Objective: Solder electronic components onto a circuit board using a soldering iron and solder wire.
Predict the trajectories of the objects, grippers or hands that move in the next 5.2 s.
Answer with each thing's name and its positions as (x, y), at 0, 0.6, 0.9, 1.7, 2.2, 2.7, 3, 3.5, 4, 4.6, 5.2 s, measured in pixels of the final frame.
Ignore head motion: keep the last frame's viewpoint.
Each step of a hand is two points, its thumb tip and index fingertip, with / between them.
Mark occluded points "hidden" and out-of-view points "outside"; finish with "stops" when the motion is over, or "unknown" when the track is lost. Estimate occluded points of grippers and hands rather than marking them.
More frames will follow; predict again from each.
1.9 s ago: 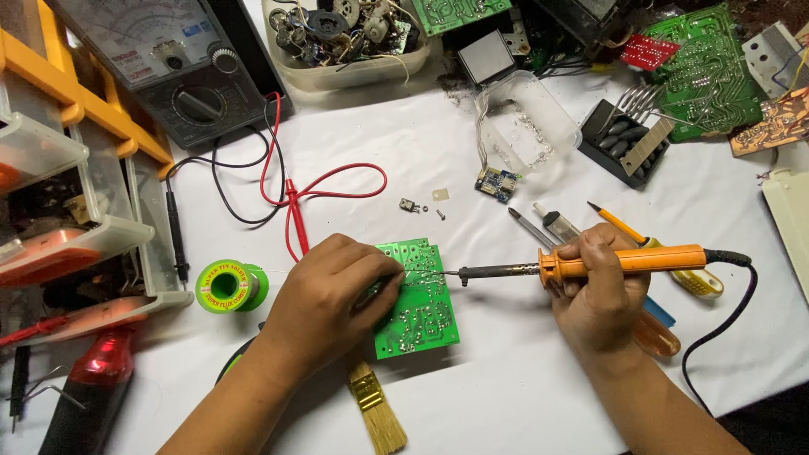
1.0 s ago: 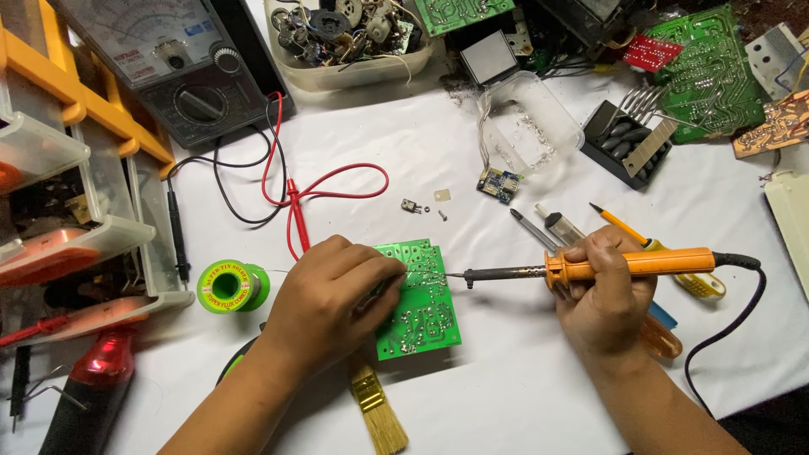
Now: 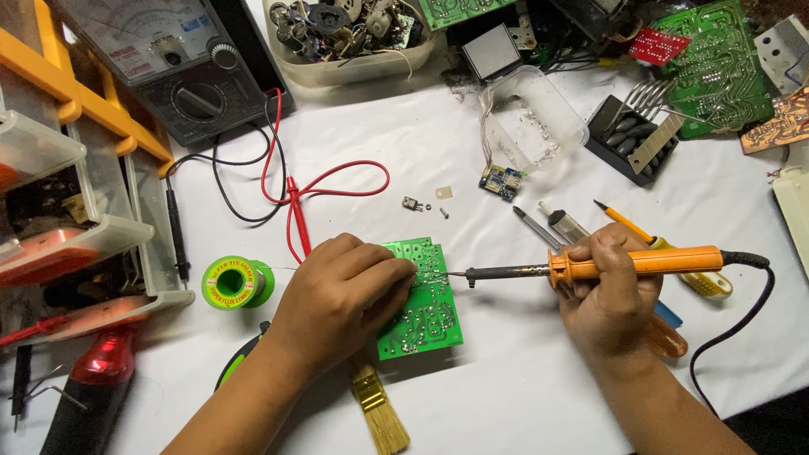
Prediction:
orange soldering iron: (585, 265) (585, 265) (584, 264) (583, 264) (580, 263) (585, 266) (585, 265) (587, 265) (585, 267) (602, 255) (560, 225)
thin solder wire: (432, 273) (433, 274) (421, 259) (401, 243) (399, 244) (398, 243) (398, 243) (399, 243) (399, 243) (380, 225) (374, 234)
left hand: (410, 275)/(412, 270) (411, 275)/(410, 267) (400, 262)/(398, 259) (376, 252)/(378, 250) (372, 252)/(375, 252) (372, 250)/(375, 255) (371, 251)/(374, 256) (373, 251)/(374, 256) (373, 251)/(374, 256) (352, 236)/(355, 234) (352, 236)/(353, 239)
right hand: (600, 237)/(591, 264) (599, 239)/(597, 261) (598, 242)/(597, 259) (599, 242)/(596, 261) (595, 240)/(596, 261) (601, 243)/(603, 261) (600, 242)/(601, 262) (603, 241)/(604, 262) (600, 239)/(598, 259) (629, 226)/(615, 245) (584, 192)/(559, 217)

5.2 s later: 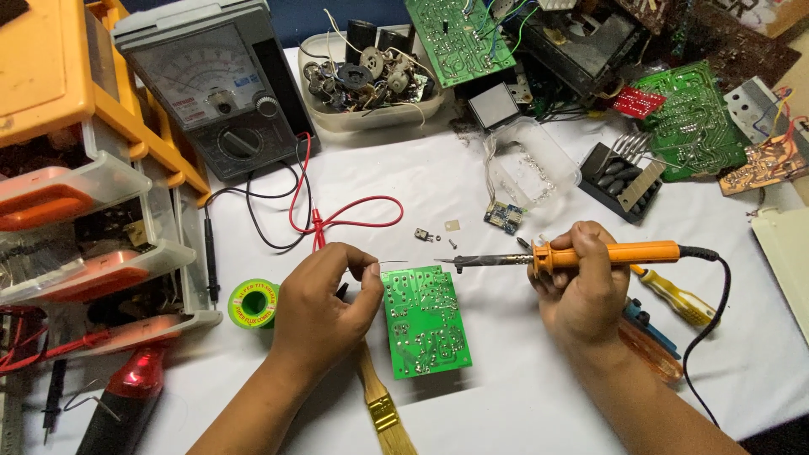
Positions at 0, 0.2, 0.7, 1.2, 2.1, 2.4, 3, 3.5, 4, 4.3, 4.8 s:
orange soldering iron: (559, 257) (558, 258) (560, 263) (555, 264) (546, 271) (548, 268) (558, 259) (549, 264) stops
thin solder wire: (393, 262) (396, 260) (385, 248) (393, 267) (409, 280) (409, 278) (408, 260) (413, 274) stops
left hand: (373, 263)/(374, 265) (373, 263)/(379, 262) (357, 256)/(356, 257) (367, 269)/(368, 274) (392, 280)/(390, 283) (390, 278)/(390, 280) (388, 267)/(388, 266) (393, 275)/(392, 271) stops
right hand: (578, 228)/(557, 250) (578, 228)/(557, 249) (578, 237)/(556, 258) (574, 238)/(554, 258) (561, 244)/(548, 266) (565, 242)/(551, 267) (578, 229)/(554, 253) (563, 235)/(544, 259) stops

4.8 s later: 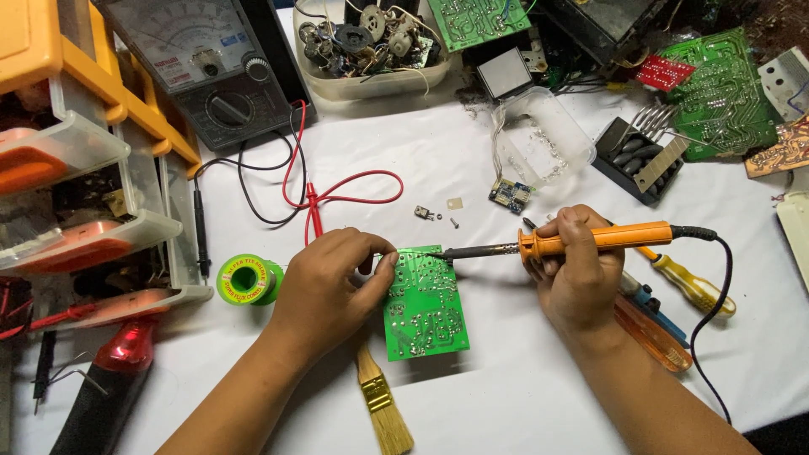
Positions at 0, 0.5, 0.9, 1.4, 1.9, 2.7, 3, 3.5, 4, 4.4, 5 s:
thin solder wire: (412, 254) (413, 254) (409, 248) (401, 241) (400, 240) (411, 251) (412, 252) (412, 251) (404, 246) stops
left hand: (389, 257)/(391, 251) (390, 256)/(392, 252) (389, 249)/(390, 247) (383, 245)/(382, 241) (380, 243)/(380, 242) (389, 253)/(391, 249) (390, 254)/(392, 250) (393, 254)/(395, 250) (387, 245)/(385, 245) stops

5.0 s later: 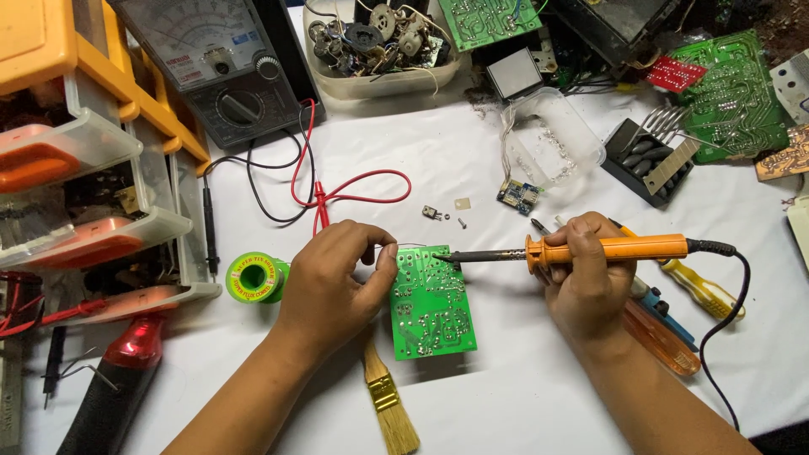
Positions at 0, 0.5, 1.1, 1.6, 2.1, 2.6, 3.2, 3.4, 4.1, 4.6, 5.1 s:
orange soldering iron: (560, 253) (561, 252) (563, 252) (563, 253) (561, 253) (563, 253) (572, 252) (559, 259) (554, 269) stops
right hand: (578, 223)/(557, 251) (579, 224)/(559, 248) (580, 223)/(559, 246) (580, 222)/(560, 247) (579, 225)/(560, 251) (579, 222)/(559, 247) (591, 218)/(570, 247) (573, 229)/(552, 254) (568, 244)/(547, 264) stops

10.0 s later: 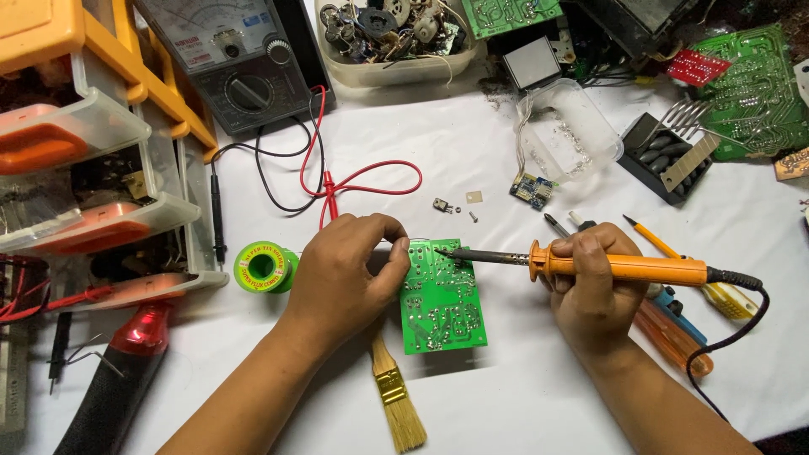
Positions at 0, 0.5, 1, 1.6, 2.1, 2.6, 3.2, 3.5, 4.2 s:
orange soldering iron: (570, 263) (566, 265) (574, 262) (573, 260) (581, 257) (564, 260) (552, 261) (550, 258) (548, 254)
right hand: (583, 238)/(563, 261) (582, 241)/(563, 260) (589, 238)/(568, 260) (591, 235)/(567, 255) (603, 231)/(576, 252) (578, 235)/(556, 254) (567, 234)/(542, 255) (564, 232)/(538, 253) (563, 225)/(540, 246)

